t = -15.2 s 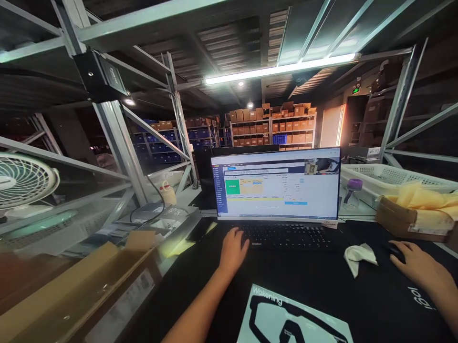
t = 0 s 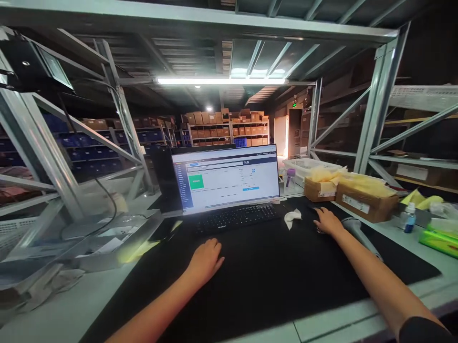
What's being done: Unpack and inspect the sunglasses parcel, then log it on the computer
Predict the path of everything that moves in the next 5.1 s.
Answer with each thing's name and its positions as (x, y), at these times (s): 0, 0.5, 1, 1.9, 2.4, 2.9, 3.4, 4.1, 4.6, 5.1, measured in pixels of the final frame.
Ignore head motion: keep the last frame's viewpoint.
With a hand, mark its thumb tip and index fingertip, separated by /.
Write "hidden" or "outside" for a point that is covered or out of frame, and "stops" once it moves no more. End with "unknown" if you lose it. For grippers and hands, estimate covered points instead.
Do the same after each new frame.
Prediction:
black computer mouse: (319, 213) (314, 206) stops
left hand: (220, 255)/(220, 250) (216, 229)/(213, 222) stops
right hand: (315, 220)/(314, 210) (309, 206)/(310, 200) stops

